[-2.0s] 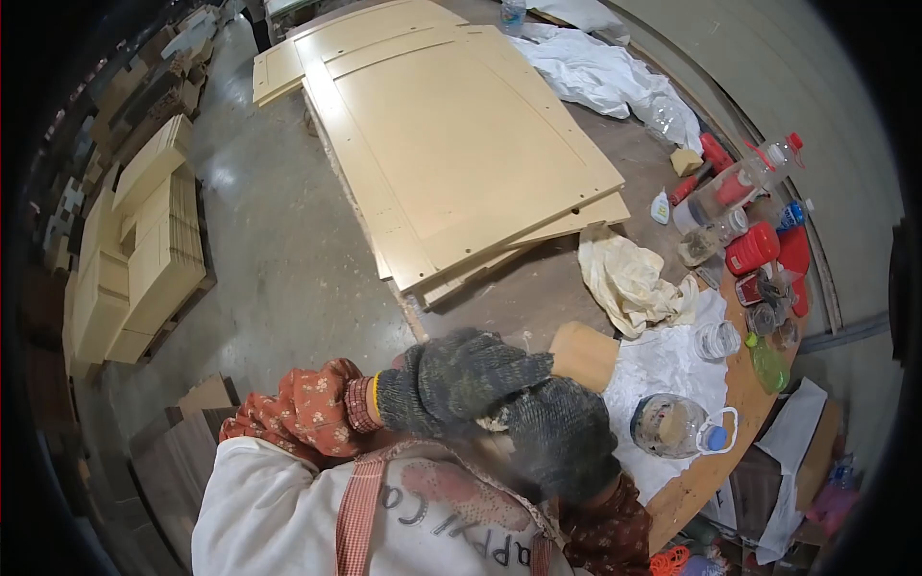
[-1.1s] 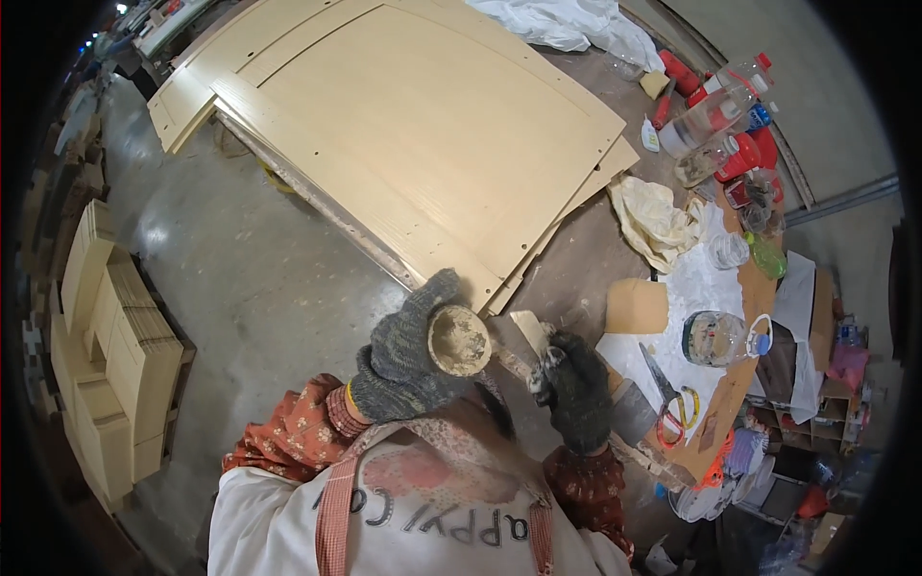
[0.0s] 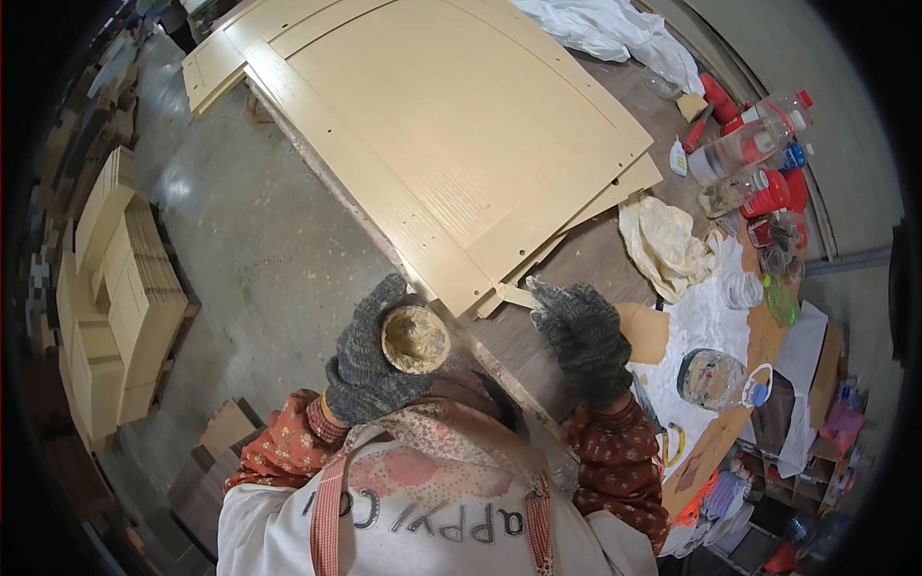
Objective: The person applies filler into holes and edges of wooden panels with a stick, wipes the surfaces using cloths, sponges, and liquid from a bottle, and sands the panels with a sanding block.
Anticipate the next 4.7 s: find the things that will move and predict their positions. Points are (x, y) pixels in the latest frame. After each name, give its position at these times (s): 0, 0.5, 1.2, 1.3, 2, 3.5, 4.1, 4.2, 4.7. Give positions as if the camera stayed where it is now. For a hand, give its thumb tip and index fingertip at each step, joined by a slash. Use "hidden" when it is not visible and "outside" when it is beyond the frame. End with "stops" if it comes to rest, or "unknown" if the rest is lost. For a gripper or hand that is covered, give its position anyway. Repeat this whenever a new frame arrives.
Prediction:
small cup of filler: (415, 340) (425, 348) (420, 348) (420, 348) (424, 352) (185, 246) (184, 113) (191, 102) (211, 70)
flat filler stick: (517, 297) (512, 300) (540, 267) (540, 267) (540, 269) (239, 176) (279, 46) stops
left hand: (436, 358)/(397, 287) (443, 372)/(409, 295) (439, 373)/(408, 298) (437, 372)/(407, 297) (442, 379)/(409, 300) (202, 264)/(172, 214) (193, 117)/(182, 99) (199, 101)/(195, 92) (215, 85)/(219, 49)
right hand: (545, 322)/(534, 304) (535, 320)/(533, 303) (561, 301)/(559, 277) (561, 299)/(559, 275) (563, 296)/(557, 277) (246, 189)/(246, 185) (287, 50)/(287, 42) (287, 50)/(290, 43) (280, 57)/(287, 49)

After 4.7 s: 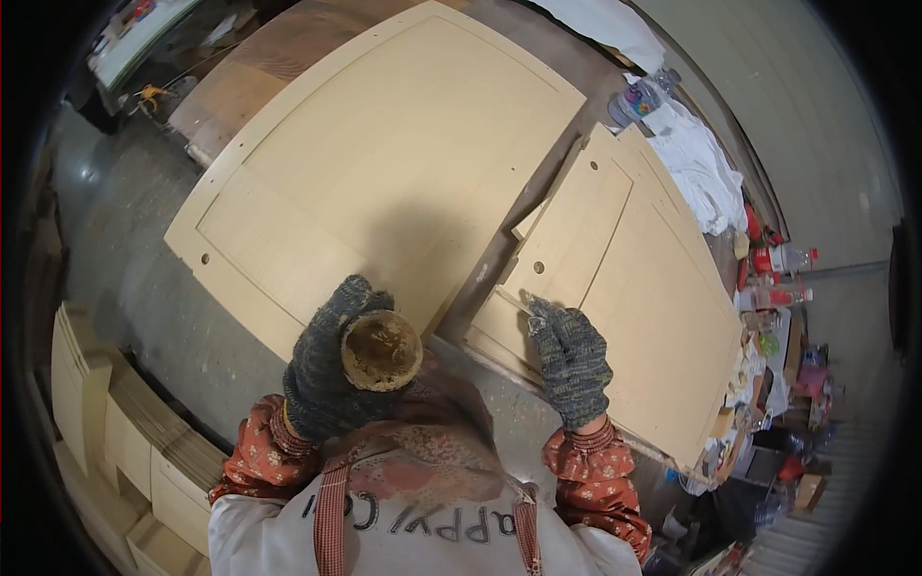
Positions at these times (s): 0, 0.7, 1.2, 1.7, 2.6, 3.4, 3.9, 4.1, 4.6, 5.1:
small cup of filler: (380, 350) (399, 330) (414, 347) (409, 326) (430, 265) (716, 437) (714, 409) (722, 416) stops
flat filler stick: (514, 301) (509, 318) (491, 359) (523, 347) (630, 355) (706, 398) (727, 411) (733, 415) (663, 421) (675, 481)
cream wooden door panel: (641, 295) (641, 295) (641, 295) (641, 295) (641, 295) (641, 295) (607, 305) (609, 307) (594, 321) (623, 377)
left hand: (404, 373)/(375, 300) (410, 352)/(409, 287) (422, 343)/(434, 295) (418, 352)/(419, 266) (457, 319)/(466, 209) (711, 442)/(737, 408) (549, 221)/(510, 180) (538, 225)/(488, 188) (404, 337)/(398, 313) (561, 474)/(559, 467)
right hand: (534, 325)/(532, 303) (531, 352)/(532, 331) (488, 390)/(493, 364) (531, 384)/(538, 357) (635, 379)/(640, 362) (701, 438)/(711, 427) (719, 415)/(723, 413) (725, 423)/(732, 420) (638, 449)/(645, 436) (654, 497)/(672, 485)

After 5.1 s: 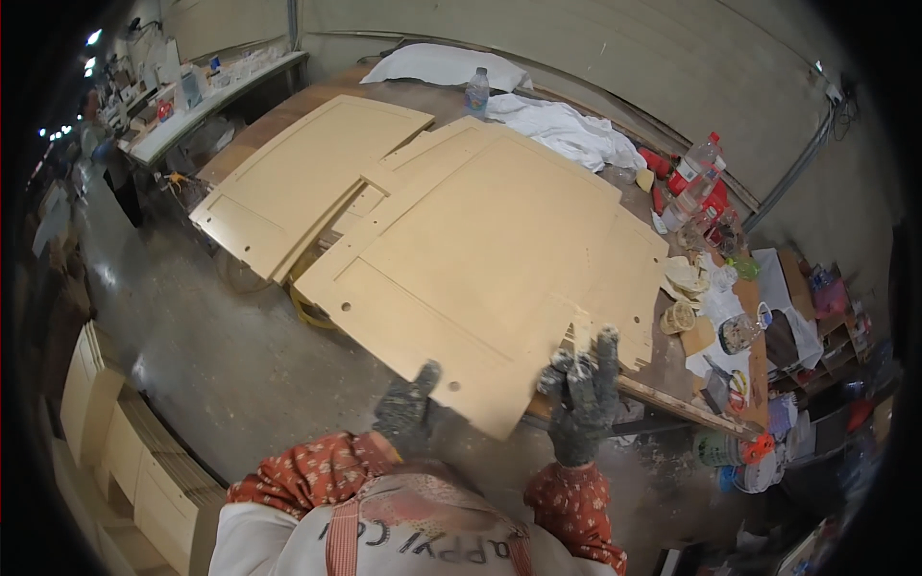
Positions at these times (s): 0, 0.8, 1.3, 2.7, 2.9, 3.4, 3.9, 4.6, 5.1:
flat filler stick: (581, 338) (503, 413) (461, 395) (545, 425) (593, 433) (644, 396) (664, 360) (653, 335) (642, 341)
cream wooden door panel: (483, 266) (547, 245) (559, 252) (565, 272) (561, 268) (568, 275) (550, 272) (556, 265) (546, 257)
left hand: (434, 366)/(445, 375) (464, 299)/(474, 289) (478, 288)/(486, 295) (470, 294)/(476, 295) (462, 295)/(470, 298) (480, 312)/(480, 307) (479, 354)/(474, 342) (479, 352)/(469, 341) (467, 352)/(461, 344)
right hand: (567, 374)/(579, 345) (519, 444)/(525, 421) (467, 430)/(475, 402) (535, 448)/(541, 436) (581, 452)/(579, 444) (652, 416)/(643, 416) (673, 379)/(667, 374) (656, 355)/(654, 349) (649, 361)/(647, 352)

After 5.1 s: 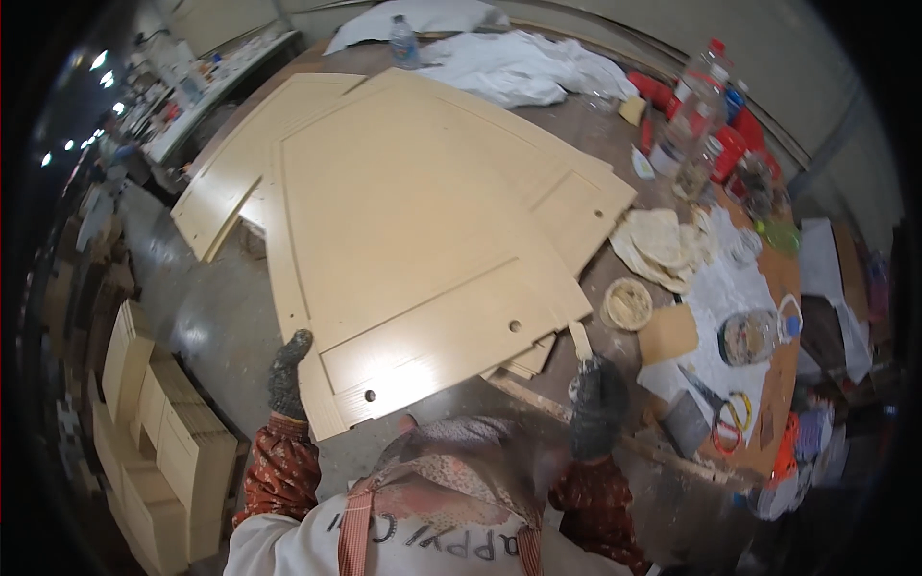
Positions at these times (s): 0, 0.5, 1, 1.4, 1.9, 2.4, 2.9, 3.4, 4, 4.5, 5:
flat filler stick: (581, 341) (607, 336) (551, 360) (451, 337) (417, 281) (299, 252) (274, 261) (263, 259) (270, 239) (254, 264) hidden
cream wooden door panel: (403, 230) (361, 213) (378, 191) (364, 188) (351, 204) (327, 199) (314, 195) (336, 194) (322, 188) stops
left hand: (305, 335)/(325, 324) (348, 327)/(364, 323) (333, 270)/(348, 282) (245, 186)/(238, 181) (251, 202)/(251, 218) (236, 244)/(243, 264) (238, 248)/(240, 269) (256, 275)/(264, 258) (244, 272)/(255, 271) (260, 299)/(267, 291) (251, 290)/(262, 293)
right hand: (584, 371)/(587, 356) (599, 385)/(615, 363) (491, 395)/(540, 370) (446, 356)/(457, 338) (428, 281)/(420, 283) (305, 276)/(306, 255) (280, 279)/(277, 257) (269, 273)/(261, 250) (276, 252)/(266, 231) (261, 282)/(251, 261) (260, 281)/(250, 259)

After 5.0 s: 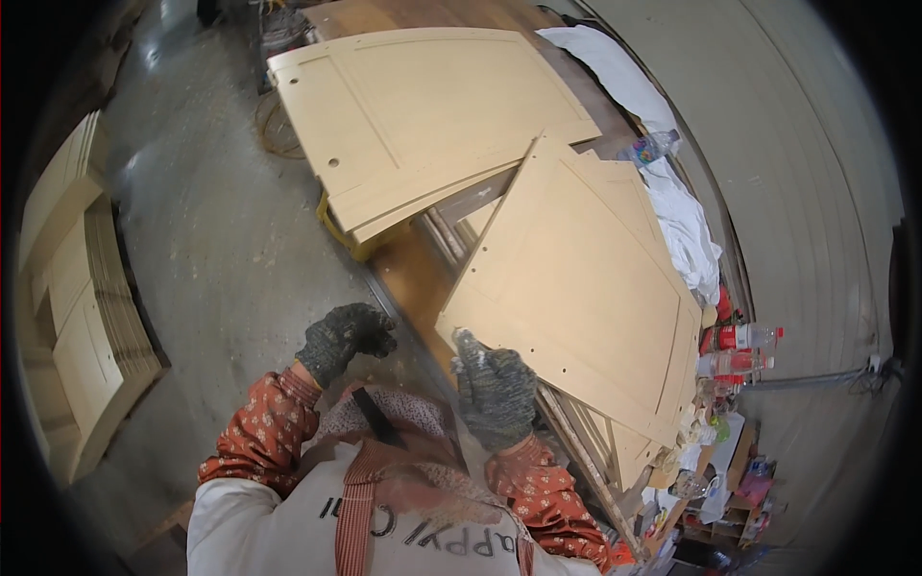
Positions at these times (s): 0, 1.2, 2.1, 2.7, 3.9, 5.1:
small cup of filler: (665, 466) (665, 466) (664, 457) (685, 447) stops
cream wooden door panel: (576, 288) (635, 347) (636, 340) (643, 337) (662, 342) (714, 379)
clear plastic cover: hidden (719, 306) (719, 306) (719, 306) (719, 306) (704, 430)
left hand: (374, 320)/(387, 327) (572, 401)/(590, 384) (602, 402)/(616, 380) (605, 401)/(619, 379) (621, 396)/(654, 400) (696, 446)/(705, 377)
right hand: (464, 368)/(464, 334) (690, 465)/(695, 461) (645, 461)/(674, 437) (673, 448)/(692, 442) (661, 460)/(681, 433) (677, 452)/(680, 440)

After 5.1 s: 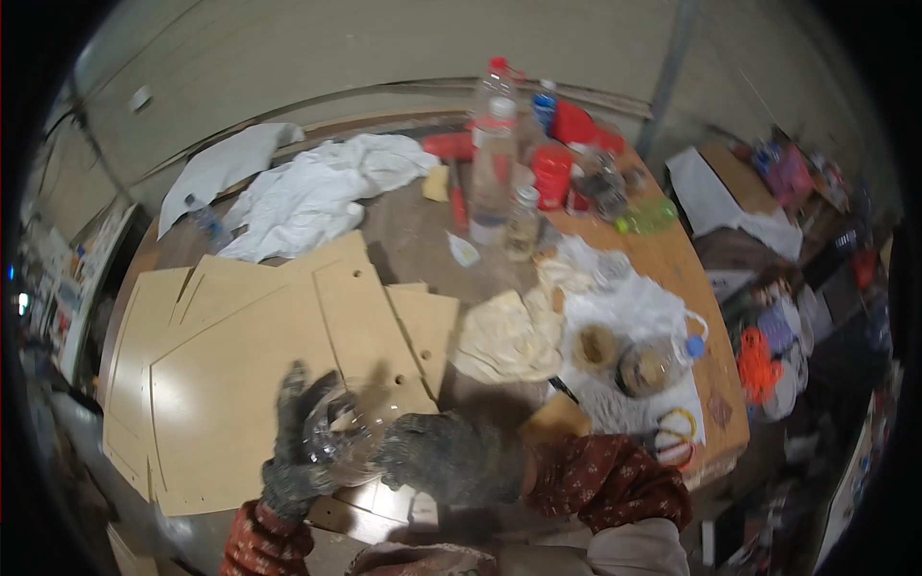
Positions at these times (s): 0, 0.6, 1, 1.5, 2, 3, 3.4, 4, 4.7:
cream wooden door panel: (267, 374) (267, 374) (267, 374) (267, 374) (267, 374) (245, 429) (228, 445) (240, 414) (188, 459)
clear plastic cover: (353, 429) (590, 334) (595, 340) (582, 348) stops
tan sanding sponge: (556, 422) (556, 422) (556, 422) (539, 420) (539, 397) (374, 479) (369, 483) (444, 455) (232, 524)
left hand: (341, 477)/(296, 365) (577, 362)/(608, 290) (589, 364)/(609, 296) (536, 345)/(553, 288) (276, 465)/(267, 449) (284, 472)/(272, 459) (295, 481)/(280, 465) (258, 543)/(248, 527) (270, 551)/(263, 537)
right hand: (408, 468)/(389, 451) (585, 460)/(610, 436) (574, 473)/(595, 449) (537, 464)/(524, 428) (530, 425)/(550, 373) (391, 485)/(365, 462) (374, 498)/(344, 468) (451, 478)/(439, 449) (231, 541)/(217, 511)

